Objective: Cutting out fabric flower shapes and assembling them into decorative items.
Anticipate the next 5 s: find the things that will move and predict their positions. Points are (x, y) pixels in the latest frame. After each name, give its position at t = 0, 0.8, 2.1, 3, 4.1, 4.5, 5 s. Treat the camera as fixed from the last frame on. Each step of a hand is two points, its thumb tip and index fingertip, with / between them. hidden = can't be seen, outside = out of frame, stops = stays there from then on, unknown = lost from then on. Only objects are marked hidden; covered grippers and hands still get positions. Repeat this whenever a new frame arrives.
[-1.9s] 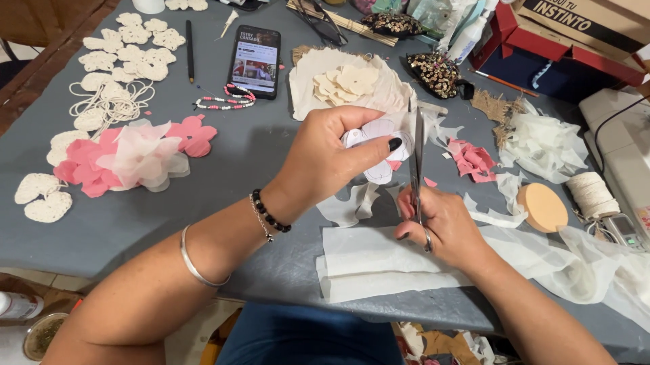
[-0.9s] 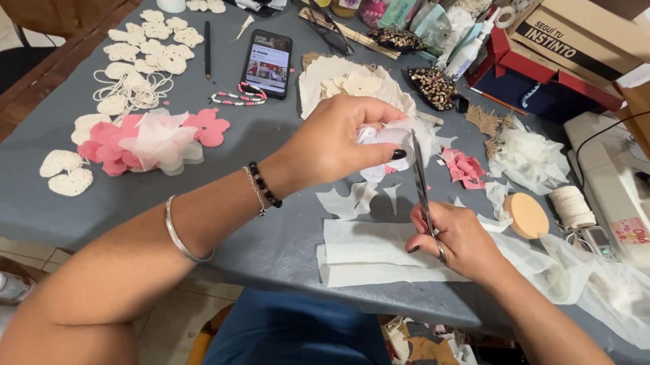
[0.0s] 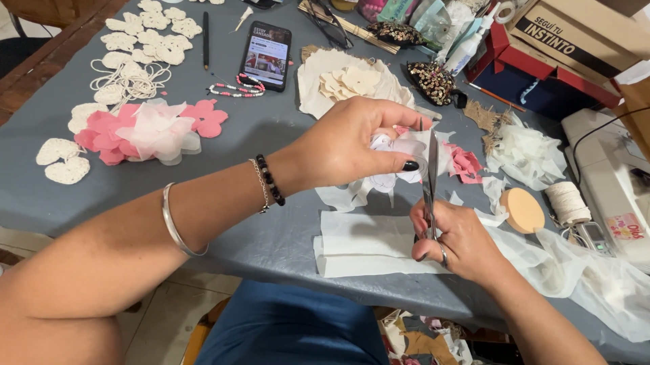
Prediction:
metal scissors: (430, 197) (432, 203) (425, 206) (427, 208) (431, 194) (433, 188) (440, 185)
white paper flower template: (394, 158) (393, 157) (390, 172) (396, 162) (406, 173) (423, 175) (431, 173)
sheer white fabric flower: (414, 150) (413, 150) (415, 165) (417, 152) (420, 164) (432, 170) (441, 167)
left hand: (410, 161)/(427, 124) (403, 159)/(430, 127) (386, 169)/(390, 164) (400, 168)/(411, 146) (412, 148)/(418, 151) (425, 149)/(429, 148) (433, 147)/(439, 144)
right hand: (414, 258)/(421, 231) (415, 267)/(425, 238) (420, 265)/(441, 245) (417, 268)/(432, 250) (421, 266)/(410, 236) (416, 255)/(411, 226) (414, 247)/(412, 219)

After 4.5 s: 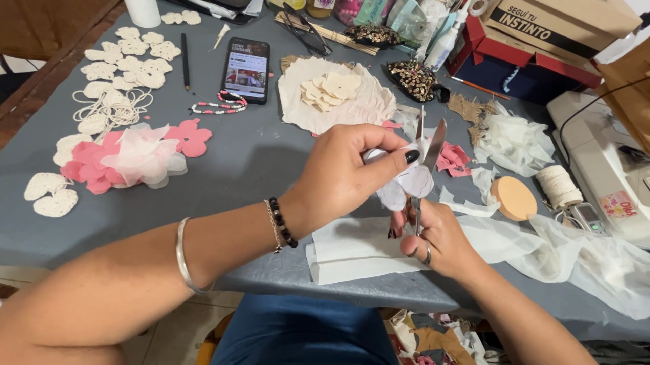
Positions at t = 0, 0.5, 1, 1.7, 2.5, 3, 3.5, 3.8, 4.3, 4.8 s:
metal scissors: (417, 189) (424, 185) (428, 184) (429, 190) (425, 200) (458, 167) (463, 117) (446, 130) (430, 154) (421, 172)
white paper flower template: (402, 178) (411, 175) (416, 176) (404, 177) (379, 184) (386, 178) (401, 154) (388, 166) (379, 153) (384, 165)
sheer white fabric flower: (410, 172) (419, 169) (424, 172) (414, 173) (385, 182) (391, 176) (403, 153) (389, 165) (381, 152) (386, 164)
purple-headed pin: hidden hidden hidden hidden hidden hidden hidden (377, 171) (367, 157) (375, 168)
left hand: (401, 153)/(406, 151) (409, 150)/(416, 146) (413, 148)/(421, 143) (410, 153)/(414, 150) (397, 163)/(399, 173) (397, 159)/(403, 159) (394, 163)/(392, 130) (376, 160)/(382, 146) (360, 146)/(371, 136) (368, 157)/(380, 149)
right hand: (405, 258)/(400, 228) (402, 249)/(401, 220) (405, 242)/(406, 223) (409, 248)/(419, 229) (415, 261)/(431, 240) (462, 213)/(429, 214) (407, 157)/(414, 148) (398, 172)/(409, 159) (414, 185)/(419, 167) (418, 169)/(412, 151)

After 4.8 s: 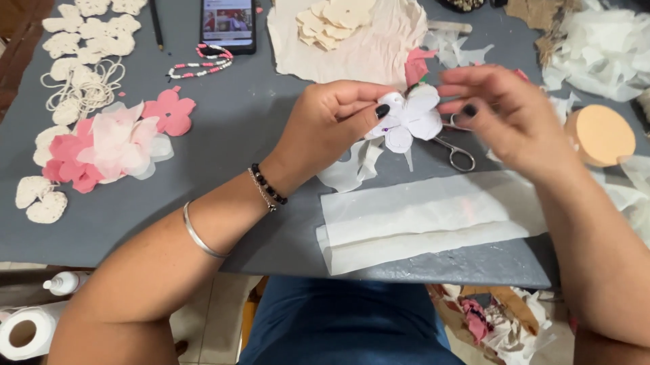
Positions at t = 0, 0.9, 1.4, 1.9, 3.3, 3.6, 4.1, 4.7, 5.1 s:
white paper flower template: (405, 117) (414, 124) (421, 122) (436, 93) (394, 173) (389, 172) (395, 170) (404, 171) (401, 162)
sheer white fabric flower: (407, 115) (414, 116) (420, 120) (434, 90) (400, 163) (392, 169) (398, 164) (410, 168) (408, 161)
purple-headed pin: (386, 130) (395, 131) (401, 132) (297, 119) (265, 102) stops
white-headed pin: hidden hidden hidden hidden hidden hidden hidden (387, 170) (320, 55)
left hand: (381, 109)/(399, 93) (392, 130)/(404, 116) (398, 114)/(399, 123) (291, 111)/(291, 113) (376, 169)/(395, 167) (367, 158)/(384, 148) (378, 156)/(388, 150) (382, 157)/(387, 159) (307, 62)/(314, 63)
right hand: (456, 114)/(447, 89) (428, 131)/(428, 122) (428, 134)/(425, 130) (442, 102)/(449, 107) (393, 182)/(398, 172) (393, 178)/(398, 175) (389, 177)/(386, 158) (398, 176)/(404, 172) (401, 164)/(398, 157)

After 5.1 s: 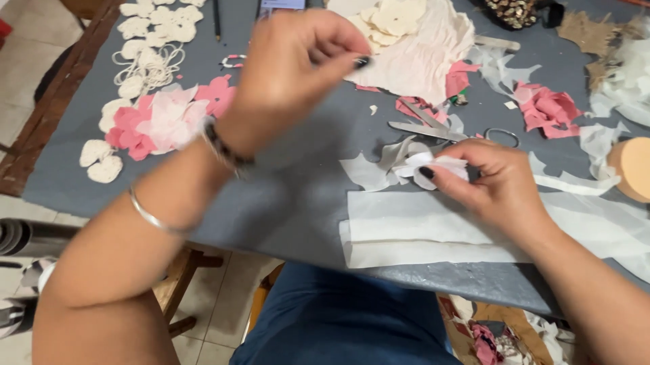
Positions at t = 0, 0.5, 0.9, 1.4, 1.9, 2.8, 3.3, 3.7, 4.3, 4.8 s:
white paper flower template: (431, 169) (443, 141) (440, 134) (466, 118) (436, 163) (422, 171) stops
sheer white fabric flower: (437, 169) (447, 139) (440, 130) (415, 124) (402, 112) (425, 139) (429, 125) (426, 127) (421, 144) (427, 148)
white-headed pin: (368, 59) (322, 80) (298, 91) stops
left hand: (354, 64)/(360, 66) (376, 118)/(384, 90) (417, 140)/(429, 117) (399, 127)/(409, 117) (386, 111)/(403, 103) (406, 135)/(414, 133) (408, 139)/(429, 119) (417, 154)/(434, 114) (411, 138)/(423, 126) (402, 144)/(421, 151)
right hand: (430, 172)/(428, 165) (438, 144)/(443, 148) (445, 136)/(460, 112) (472, 125)/(485, 91) (442, 168)/(435, 129) (434, 135)/(442, 132) (434, 138)/(431, 129) (459, 125)/(443, 120) (431, 147)/(432, 135) (443, 144)/(436, 129)

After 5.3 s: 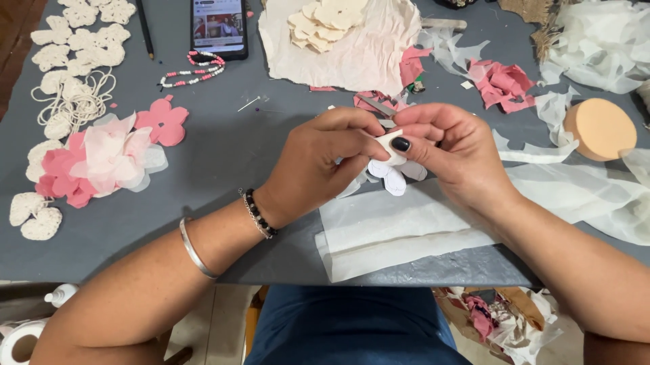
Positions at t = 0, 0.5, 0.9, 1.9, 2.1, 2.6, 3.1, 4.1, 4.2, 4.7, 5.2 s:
metal scissors: (386, 109) (386, 109) (386, 109) (427, 119) (435, 109) (392, 137) (388, 129) (420, 97) (428, 109) (392, 122) (392, 122)
sheer white fabric flower: (388, 146) (380, 146) (364, 129) (353, 123) (354, 123) (352, 123) (350, 121) (354, 129) (356, 133) (366, 147) (379, 126)
left hand: (371, 149)/(385, 159) (386, 144)/(394, 129) (370, 125)/(378, 122) (357, 117)/(366, 119) (360, 115)/(367, 121) (359, 129)/(367, 130) (352, 127)/(367, 125) (360, 122)/(367, 127) (364, 127)/(372, 122) (363, 119)/(371, 142) (359, 129)/(376, 114)
right hand: (400, 145)/(398, 119) (398, 141)/(407, 125) (451, 128)/(439, 105) (470, 152)/(462, 124) (473, 147)/(462, 112) (393, 198)/(415, 141) (396, 198)/(417, 150) (434, 151)/(443, 128) (454, 146)/(449, 121) (423, 155)/(418, 109) (452, 105)/(399, 111)

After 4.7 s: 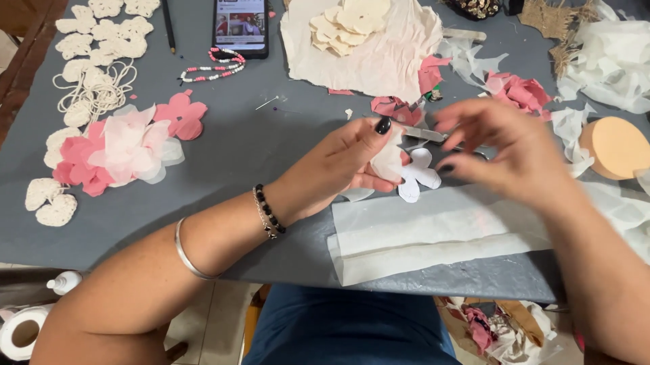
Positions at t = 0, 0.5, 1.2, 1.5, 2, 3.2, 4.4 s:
sheer white fabric flower: (387, 154) (400, 134) (409, 157) (397, 157) (426, 147) (442, 175) hidden
left hand: (387, 127)/(391, 150) (382, 136)/(395, 122) (389, 167)/(393, 124) (375, 148)/(396, 133) (405, 159)/(415, 140) (77, 134)/(66, 128) (251, 60)/(257, 57)
right hand: (442, 165)/(440, 120) (477, 118)/(417, 120) (425, 154)/(407, 120) (423, 180)/(408, 118) (439, 157)/(449, 130) (463, 178)/(459, 173) (477, 87)/(462, 87)

